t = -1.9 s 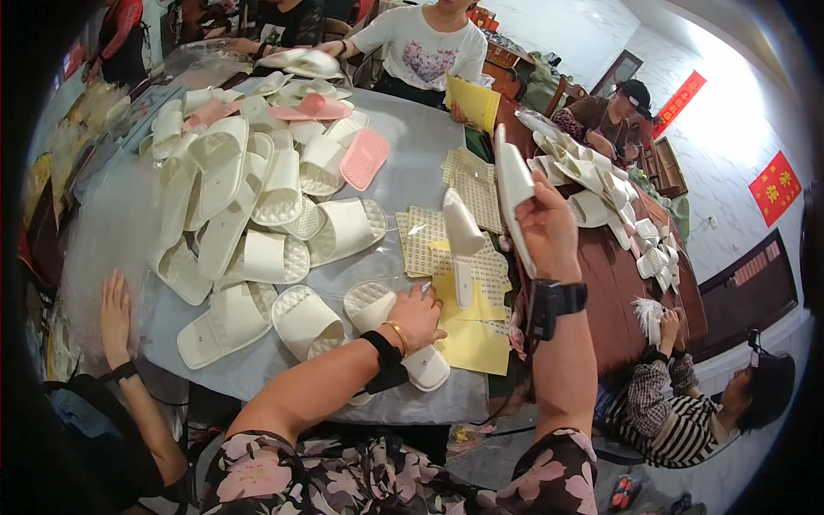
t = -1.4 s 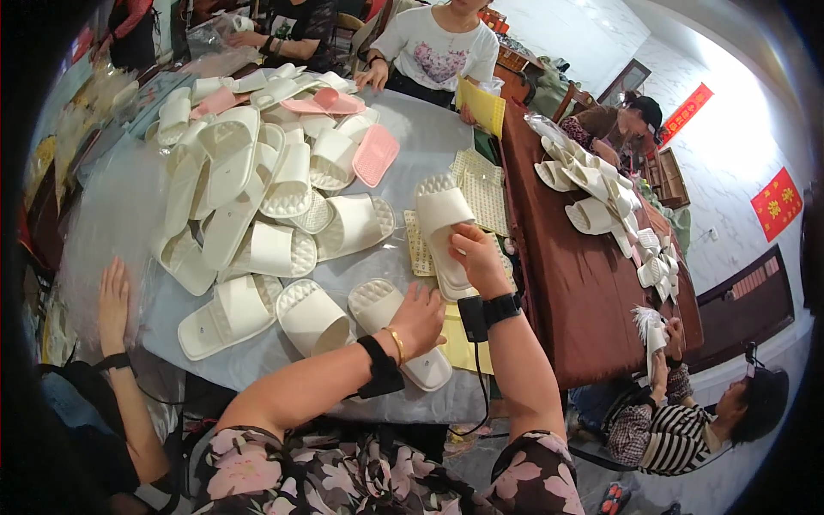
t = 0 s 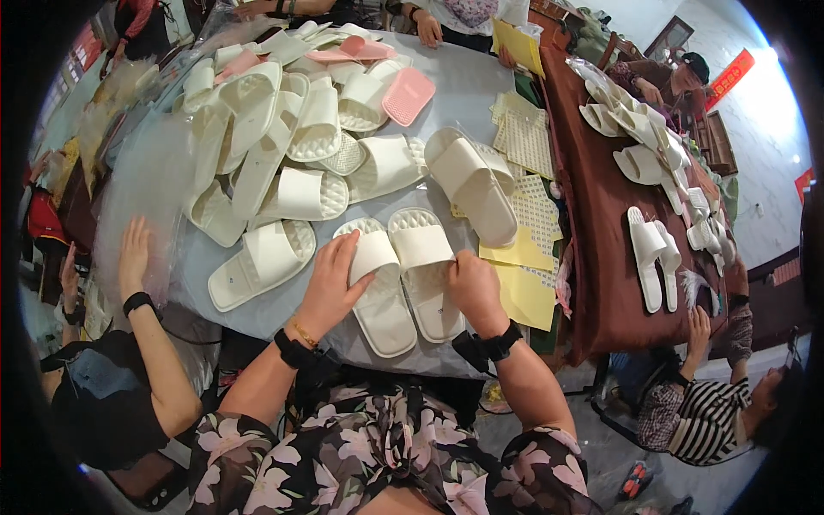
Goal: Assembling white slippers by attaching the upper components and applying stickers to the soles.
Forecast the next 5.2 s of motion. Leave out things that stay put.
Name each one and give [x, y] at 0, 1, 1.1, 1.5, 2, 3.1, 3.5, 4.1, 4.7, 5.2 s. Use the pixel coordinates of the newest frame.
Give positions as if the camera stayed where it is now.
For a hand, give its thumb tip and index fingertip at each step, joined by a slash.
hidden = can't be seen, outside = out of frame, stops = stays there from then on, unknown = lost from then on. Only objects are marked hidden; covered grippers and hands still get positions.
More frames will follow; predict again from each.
white slipper: [375, 288] [362, 268] stops
left hand: [368, 279]/[356, 232] [418, 330]/[428, 300] [418, 330]/[428, 300] [417, 333]/[425, 303] [417, 332]/[424, 303] [419, 332]/[425, 302] [419, 333]/[425, 304] [423, 331]/[424, 304] [421, 330]/[427, 308] [422, 330]/[435, 313]
right hand: [452, 262]/[458, 269] [534, 271]/[535, 268] [544, 265]/[545, 261] [549, 252]/[554, 245] [548, 253]/[548, 251] [551, 238]/[555, 233] [554, 239]/[557, 235] [449, 329]/[448, 319] [440, 330]/[437, 318] [457, 321]/[452, 309]

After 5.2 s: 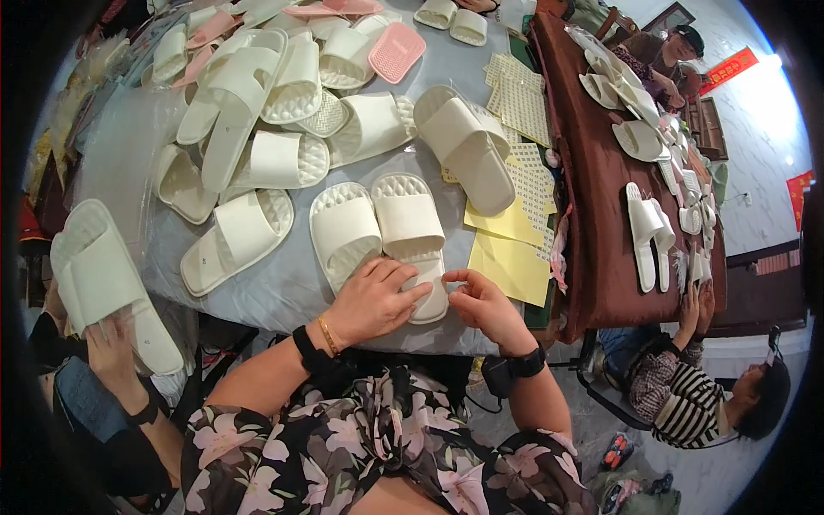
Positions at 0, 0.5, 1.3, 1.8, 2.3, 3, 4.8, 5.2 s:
white slipper: [349, 243] [353, 246] [250, 100] [192, 80] stops
white slipper: [412, 245] [416, 245] [322, 98] [257, 65] stops
white slipper: [465, 149] [465, 149] [465, 149] [465, 149] [484, 133] [363, 224] [384, 231] [389, 224]
white slipper: [491, 134] [491, 134] [491, 134] [491, 134] [476, 166] [442, 203] [448, 225] [446, 226]
left hand: [412, 306]/[426, 288] [404, 291]/[396, 258] [333, 101]/[285, 94] [352, 216]/[347, 180] [387, 267]/[382, 229] [359, 242]/[351, 215] [396, 255]/[382, 205] [414, 270]/[423, 232]
right hand: [449, 296]/[443, 282] [463, 298]/[454, 288] [467, 295]/[459, 287] [509, 228]/[518, 217] [523, 186]/[514, 184] [462, 241]/[488, 212] [445, 290]/[474, 249] [444, 290]/[474, 250]

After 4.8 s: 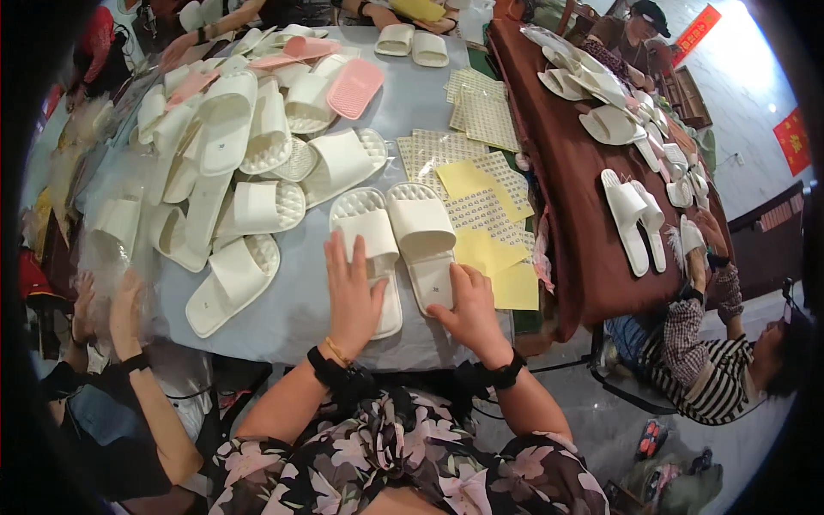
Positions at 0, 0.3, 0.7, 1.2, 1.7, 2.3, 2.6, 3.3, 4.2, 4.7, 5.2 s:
white slipper: [366, 260] [367, 252] [365, 246] [364, 244] [362, 244] [365, 243] [369, 245] [365, 246] [368, 245] [370, 243] [378, 243]
white slipper: [426, 246] [425, 247] [425, 246] [425, 246] [426, 247] [428, 244] [430, 246] [427, 246] [430, 243] [433, 245] [442, 239]
left hand: [381, 281]/[358, 236] [397, 293]/[398, 256] [418, 324]/[427, 285] [423, 324]/[434, 290] [424, 326]/[436, 295] [427, 325]/[436, 293] [433, 327]/[440, 295] [426, 323]/[431, 287] [426, 321]/[428, 285] [427, 319]/[430, 285] [438, 286]/[424, 251]
right hand: [434, 308]/[457, 265] [433, 309]/[457, 266] [443, 307]/[457, 267] [475, 279]/[480, 258] [542, 264]/[543, 258] [530, 268]/[533, 262] [530, 272]/[537, 267] [508, 280]/[514, 274] [445, 289]/[446, 282] [453, 277]/[459, 262] [495, 282]/[504, 261]

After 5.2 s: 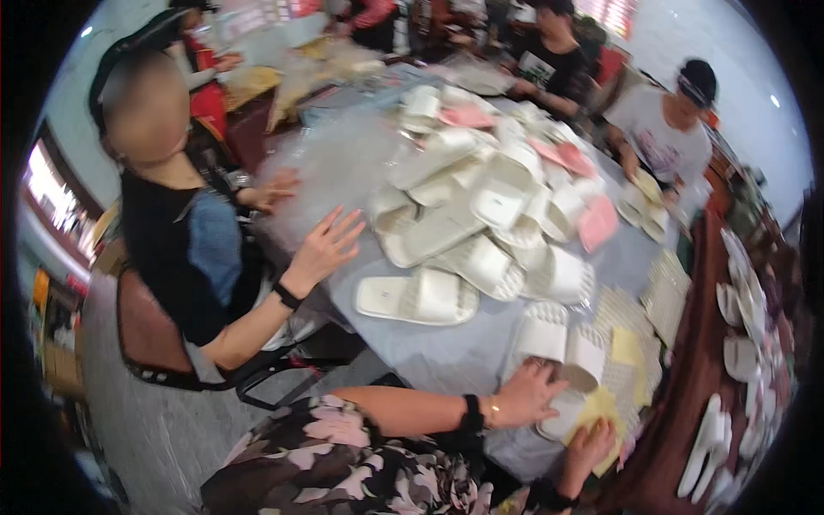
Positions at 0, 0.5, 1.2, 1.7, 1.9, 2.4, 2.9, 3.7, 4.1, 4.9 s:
white slipper: [537, 350] [532, 350] [480, 113] [477, 129] stops
white slipper: [577, 377] [570, 384] [532, 132] [538, 167] stops
white slipper: hidden hidden hidden [718, 396] [718, 396] [718, 403] [730, 410] hidden [598, 357] [532, 332]
white slipper: hidden hidden hidden [734, 419] [734, 419] [734, 419] [711, 429] [727, 405] [567, 377] [566, 365]
left hand: [555, 409]/[564, 378] [561, 411]/[559, 373] [544, 162]/[518, 144] [543, 415]/[568, 385] [549, 441]/[577, 414] [542, 445]/[565, 419] stops
right hand: [585, 434]/[603, 422] [585, 428]/[603, 418] [577, 429]/[597, 417] [578, 428]/[599, 415] [574, 427]/[592, 414] [707, 429]/[720, 437] [724, 439]/[717, 443] unknown

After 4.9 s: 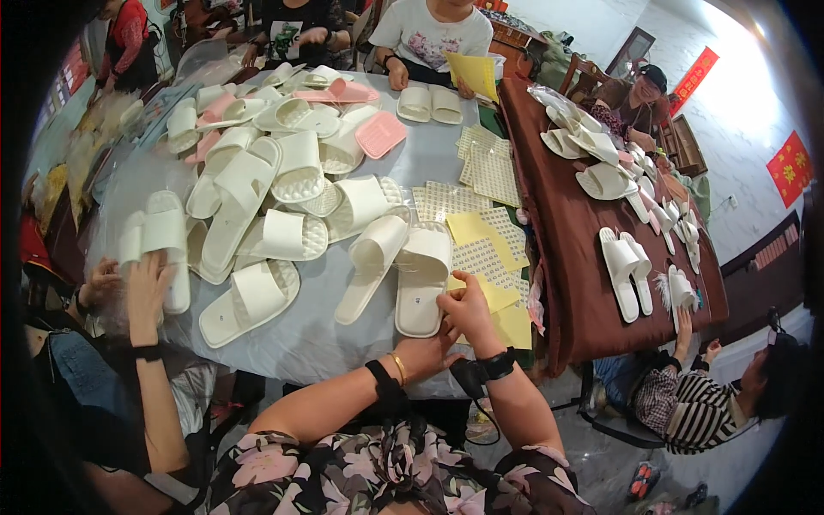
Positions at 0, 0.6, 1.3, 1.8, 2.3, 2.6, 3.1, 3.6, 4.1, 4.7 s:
white slipper: [371, 268] [371, 268] [378, 270] [387, 284] [382, 278] [383, 280] [383, 278] [387, 285] [390, 284] [380, 280]
white slipper: [422, 279] [441, 270] [437, 270] [436, 274] [435, 274] [435, 274] [436, 272] [436, 275] [439, 276] [433, 271]
left hand: [459, 357]/[462, 325] [462, 362]/[470, 324] [386, 327]/[367, 278] [409, 336]/[409, 302] [425, 344]/[428, 305] [425, 344]/[426, 308] [426, 343]/[428, 308] [430, 347]/[430, 312] [431, 347]/[432, 313] [426, 344]/[425, 310]
right hand: [442, 295]/[455, 276] [453, 282]/[461, 269] [449, 285]/[458, 273] [446, 290]/[457, 274] [507, 289]/[511, 282] [517, 273]/[520, 269] [513, 265]/[517, 261] [516, 271]/[520, 267] stops

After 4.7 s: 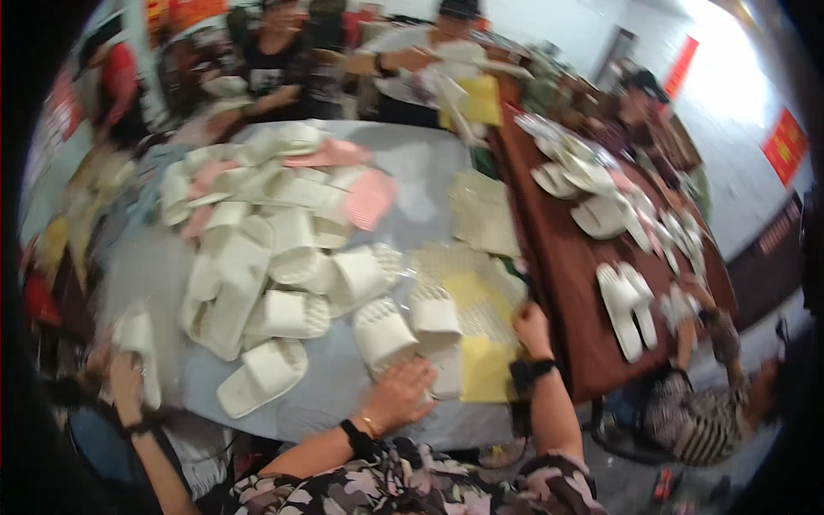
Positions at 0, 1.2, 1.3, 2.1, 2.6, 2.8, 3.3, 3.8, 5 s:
white slipper: [388, 345] [393, 344] [393, 344] [391, 343] [391, 342] [389, 343] [314, 285] [222, 218] [222, 218]
white slipper: [438, 335] [443, 337] [443, 337] [441, 337] [443, 338] [441, 337] [377, 287] [266, 197] [266, 197]
left hand: [435, 402]/[432, 370] [440, 405]/[439, 371] [439, 404]/[439, 371] [445, 392]/[447, 365] [441, 375]/[430, 345] [449, 366]/[423, 337] [381, 313]/[343, 275] [405, 349]/[400, 315] [459, 411]/[462, 379]
right hand: [519, 316]/[522, 314] [461, 371]/[449, 368] [461, 370]/[449, 367] [474, 369]/[474, 357] [478, 367]/[475, 357] [480, 366]/[477, 358] [480, 362]/[478, 355] [475, 366]/[471, 359] [627, 302]/[629, 302]

